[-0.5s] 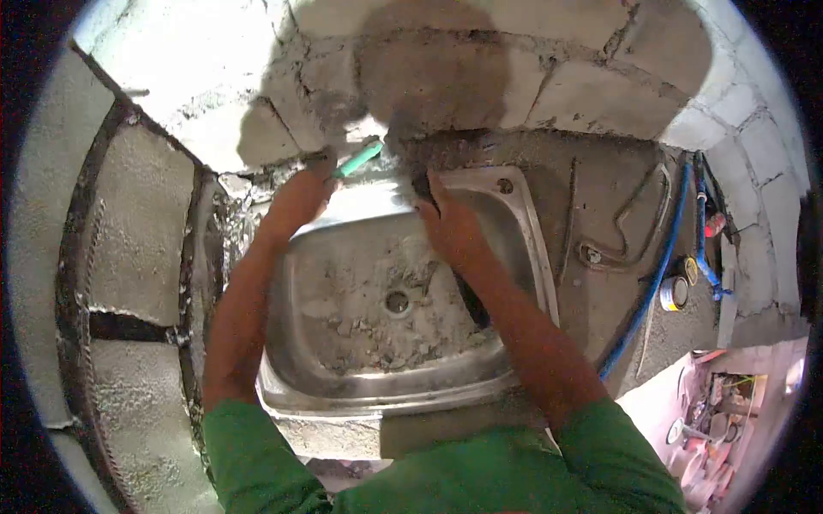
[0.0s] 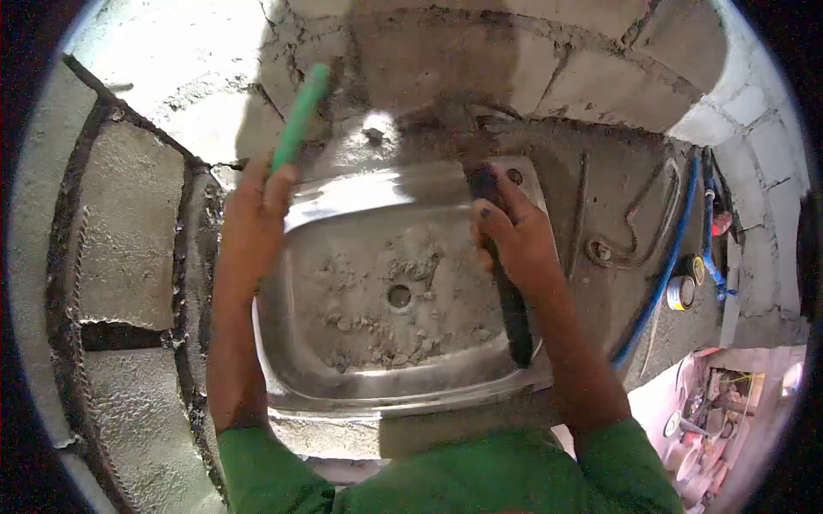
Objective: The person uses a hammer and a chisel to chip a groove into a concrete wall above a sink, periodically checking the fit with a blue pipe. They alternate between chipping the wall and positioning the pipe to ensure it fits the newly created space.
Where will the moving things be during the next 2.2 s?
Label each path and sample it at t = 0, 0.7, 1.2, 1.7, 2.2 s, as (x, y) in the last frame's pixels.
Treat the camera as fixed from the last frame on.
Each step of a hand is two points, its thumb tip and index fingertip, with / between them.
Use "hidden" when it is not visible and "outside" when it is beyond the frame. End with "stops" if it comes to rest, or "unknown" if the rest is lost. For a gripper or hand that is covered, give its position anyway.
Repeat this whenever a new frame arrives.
short green pipe: (293, 128) (299, 206) (276, 256) stops
hammer with black handle: (503, 260) (623, 249) (621, 235) stops
left hand: (302, 181)/(289, 183) (287, 221)/(275, 196) (407, 146)/(385, 123) (413, 163)/(378, 163) (419, 145)/(395, 135)
right hand: (482, 209)/(488, 174) (617, 217)/(611, 226) (608, 212)/(612, 209) (609, 213)/(615, 205) (612, 213)/(613, 215)

